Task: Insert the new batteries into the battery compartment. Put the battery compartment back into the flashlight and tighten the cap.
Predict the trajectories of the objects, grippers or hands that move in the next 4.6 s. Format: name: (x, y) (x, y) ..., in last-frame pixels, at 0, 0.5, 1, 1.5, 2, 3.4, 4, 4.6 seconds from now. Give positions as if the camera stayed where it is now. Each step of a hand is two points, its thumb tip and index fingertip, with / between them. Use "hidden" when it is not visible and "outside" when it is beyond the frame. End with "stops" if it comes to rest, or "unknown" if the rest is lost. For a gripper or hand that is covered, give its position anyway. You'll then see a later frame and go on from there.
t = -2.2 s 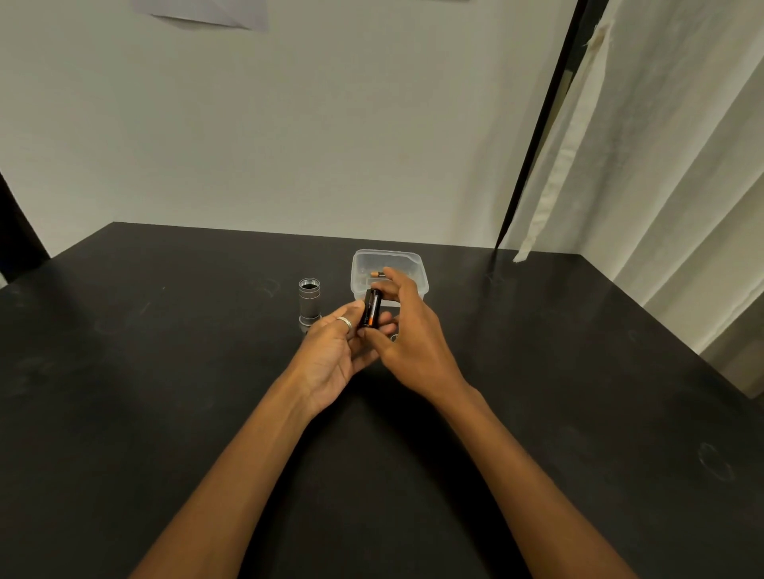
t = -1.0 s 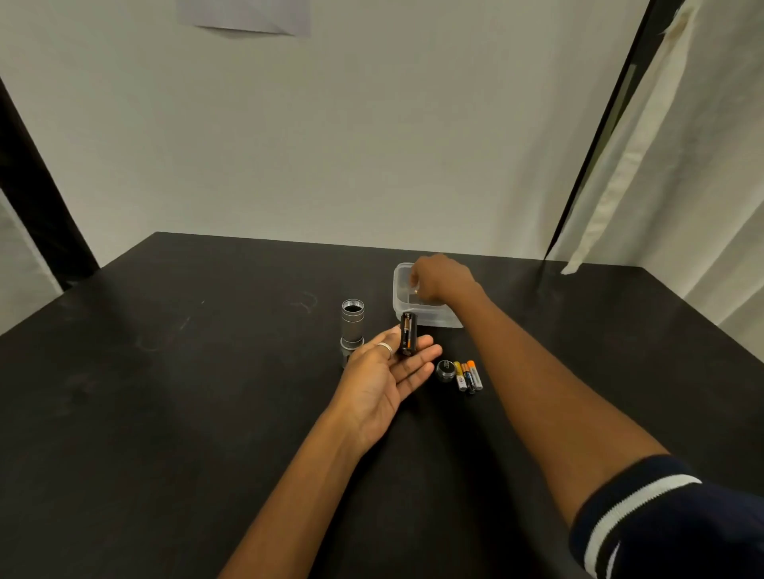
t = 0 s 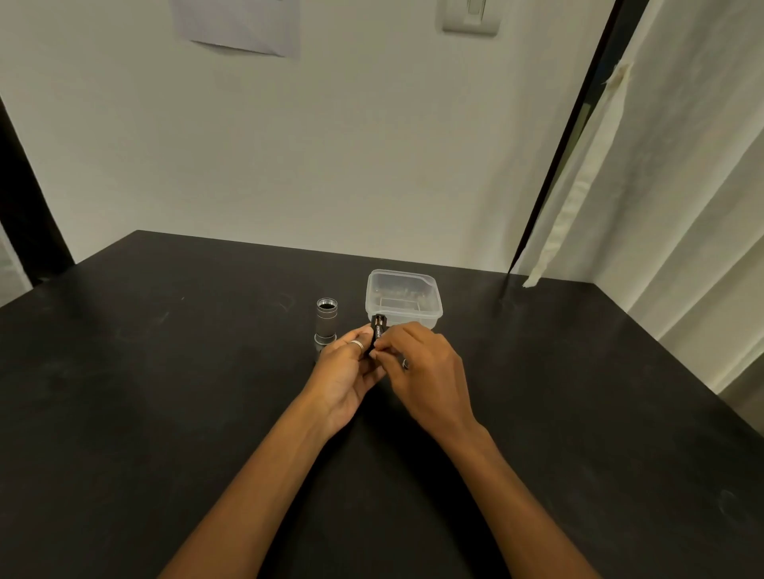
silver flashlight body: (326, 327) (326, 327) (326, 327) (326, 327) (326, 327) (376, 336) (369, 333) (365, 330)
black cylindrical battery holder: (377, 331) (385, 327) (394, 331) (401, 331) (407, 332) (407, 323) hidden hidden
silver flashlight tail cap: (410, 368) (410, 368) (410, 368) (410, 368) (410, 368) (410, 368) (410, 368) (413, 341)
new black and copper battery: (377, 334) (385, 329) (394, 332) hidden hidden hidden hidden hidden
left hand: (372, 334)/(390, 326) (378, 327)/(392, 319) (386, 329)/(400, 316) (389, 331)/(388, 323) (352, 317)/(320, 293) (371, 352)/(376, 307) (373, 346)/(373, 321) (371, 342)/(368, 318)
right hand: (381, 349)/(381, 346) (376, 348)/(403, 303) (383, 356)/(399, 317) (394, 347)/(410, 320) (396, 344)/(419, 319) (416, 320)/(422, 317) (420, 330)/(417, 325) (410, 349)/(409, 336)

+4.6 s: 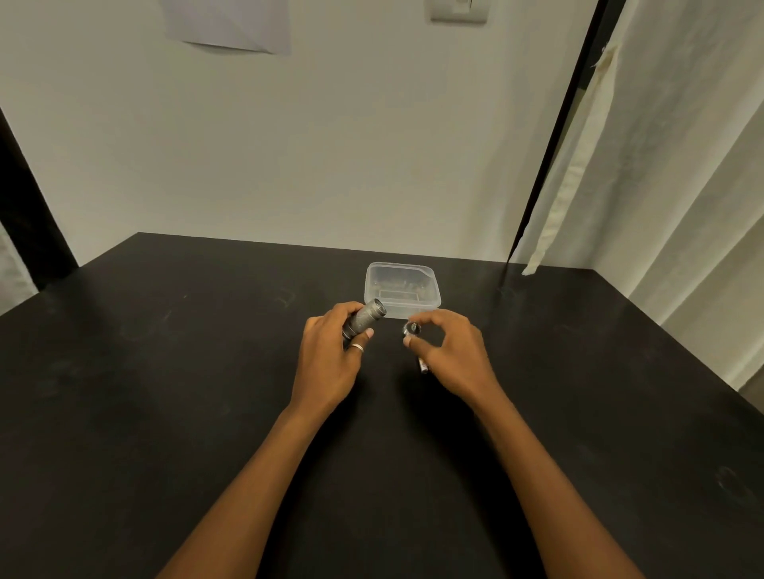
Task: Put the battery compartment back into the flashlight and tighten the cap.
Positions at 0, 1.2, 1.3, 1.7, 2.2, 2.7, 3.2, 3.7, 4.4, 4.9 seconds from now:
silver flashlight body: (363, 320) (374, 331) stops
left hand: (370, 332)/(366, 309) (369, 345)/(380, 321) (369, 345)/(380, 321) (366, 347)/(381, 321) (365, 349)/(382, 322) (367, 345)/(380, 321) (369, 347)/(382, 322) (367, 348)/(382, 322) stops
right hand: (408, 338)/(407, 325) (400, 339)/(401, 312) (400, 340)/(400, 313) (400, 335)/(402, 316) (406, 333)/(402, 331) (408, 327)/(406, 329) (406, 322)/(406, 339) (404, 323)/(404, 333) (403, 340)/(403, 322) (404, 322)/(405, 338)

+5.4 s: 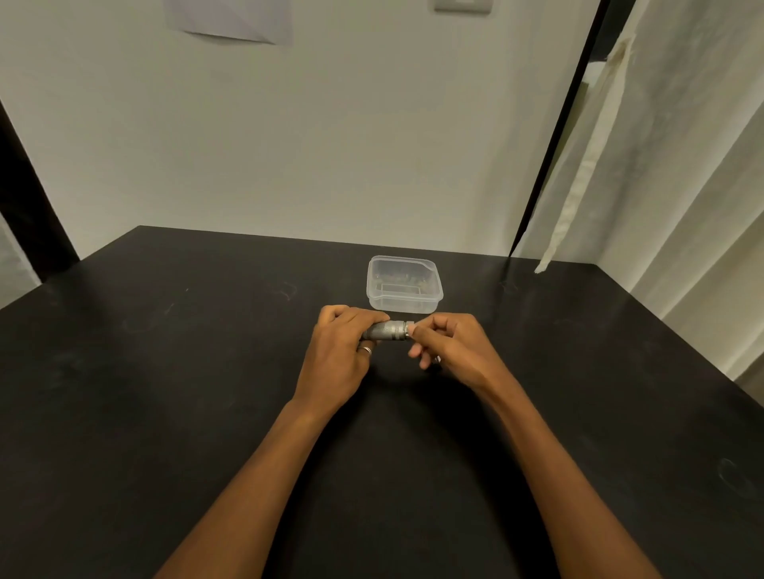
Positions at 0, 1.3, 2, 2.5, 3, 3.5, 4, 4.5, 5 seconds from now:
right hand: (413, 325)/(409, 337) (422, 303)/(416, 338) (407, 331)/(405, 316) (407, 326)/(406, 314) (406, 322)/(406, 315) (412, 309)/(409, 328) (409, 312)/(409, 333) (415, 304)/(410, 340) (410, 307)/(412, 346)

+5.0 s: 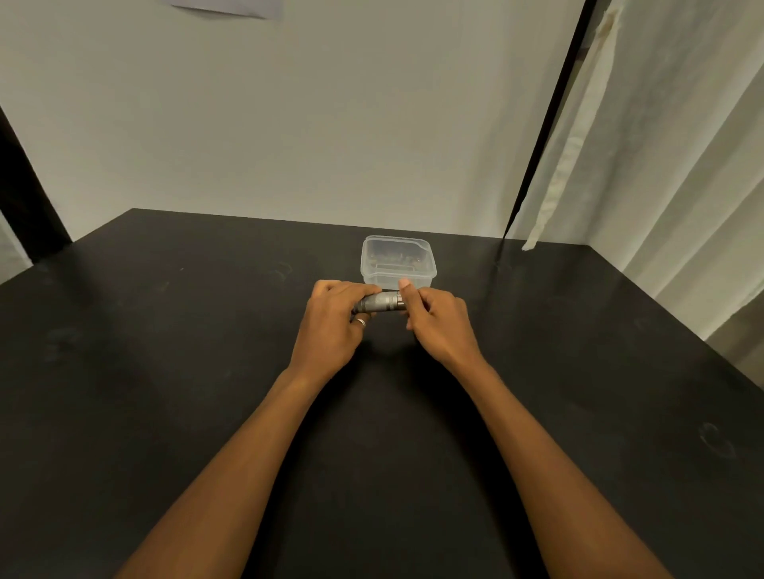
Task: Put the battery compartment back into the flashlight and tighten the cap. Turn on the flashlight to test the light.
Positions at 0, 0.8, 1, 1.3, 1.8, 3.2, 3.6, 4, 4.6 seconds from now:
silver flashlight body: (375, 303) (371, 300) (371, 298) (367, 296) (375, 277) (340, 303) stops
silver flashlight tail cap: (401, 300) (398, 298) (397, 296) (402, 292) (411, 285) (342, 332) stops
left hand: (364, 317)/(376, 289) (362, 312)/(375, 287) (364, 310)/(377, 284) (359, 306)/(372, 280) (353, 290)/(324, 261) (342, 278)/(353, 280) (343, 281)/(352, 294) (337, 281)/(351, 289) (344, 283)/(354, 298)
right hand: (403, 280)/(405, 320) (393, 302)/(394, 292) (397, 286)/(401, 304) (394, 281)/(396, 303) (389, 281)/(394, 267) (343, 339)/(336, 294) (343, 334)/(337, 297) stops

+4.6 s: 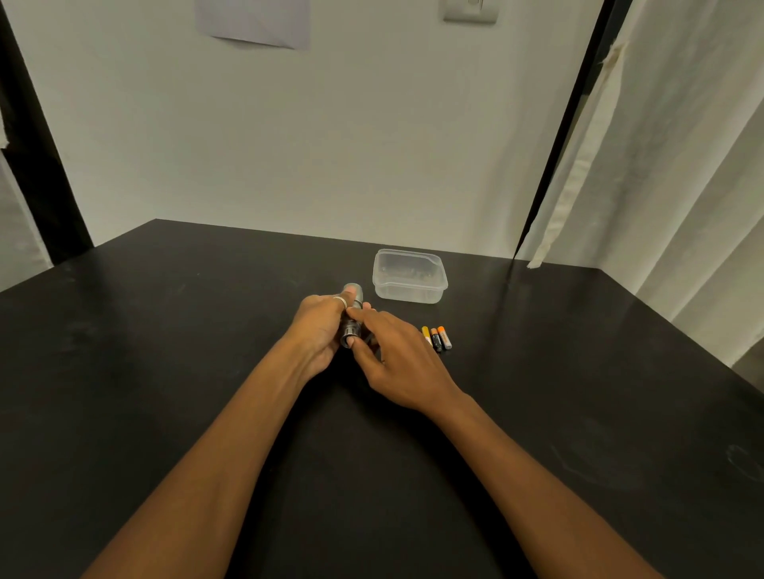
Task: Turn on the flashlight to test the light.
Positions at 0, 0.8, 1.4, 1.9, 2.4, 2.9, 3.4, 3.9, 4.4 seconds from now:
silver flashlight body: (351, 314) (351, 314) (351, 314) (357, 307) (368, 302) (359, 303) stops
silver flashlight tail cap: (349, 340) (351, 339) (350, 339) (362, 320) (371, 310) (358, 327) (358, 331) (356, 333) (365, 325)
left hand: (357, 289)/(366, 305) (354, 294)/(365, 302) (355, 289)/(366, 303) (349, 279)/(366, 299) (358, 283)/(374, 296) (353, 284)/(367, 294) (354, 290)/(365, 292) (356, 290)/(356, 283) (357, 281)/(365, 286)
right hand: (354, 339)/(351, 304) (354, 342)/(351, 304) (354, 340)/(350, 304) (359, 329)/(355, 293) (368, 320)/(368, 281) (360, 336)/(355, 292) (360, 337)/(354, 297) (362, 337)/(354, 304) (371, 331)/(367, 282)

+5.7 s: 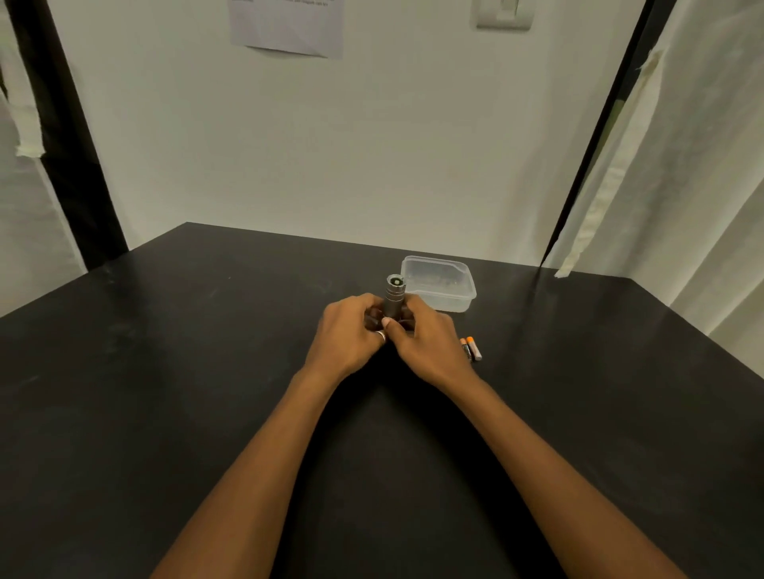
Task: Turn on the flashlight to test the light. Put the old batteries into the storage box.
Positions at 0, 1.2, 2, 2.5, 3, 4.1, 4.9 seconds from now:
silver flashlight body: (393, 303) (326, 244) stops
silver flashlight tail cap: (396, 283) (326, 222) stops
yellow-tipped battery: hidden (461, 347) (452, 352) hidden hidden hidden (431, 287)
left hand: (378, 335)/(388, 309) (328, 274)/(324, 260) (417, 310)/(410, 276) (419, 296)/(412, 280) stops
right hand: (388, 317)/(387, 305) (333, 267)/(345, 252) (460, 362)/(448, 335) (440, 270)/(454, 271) (425, 278)/(431, 271) (434, 277)/(456, 277) (467, 274)/(471, 270)

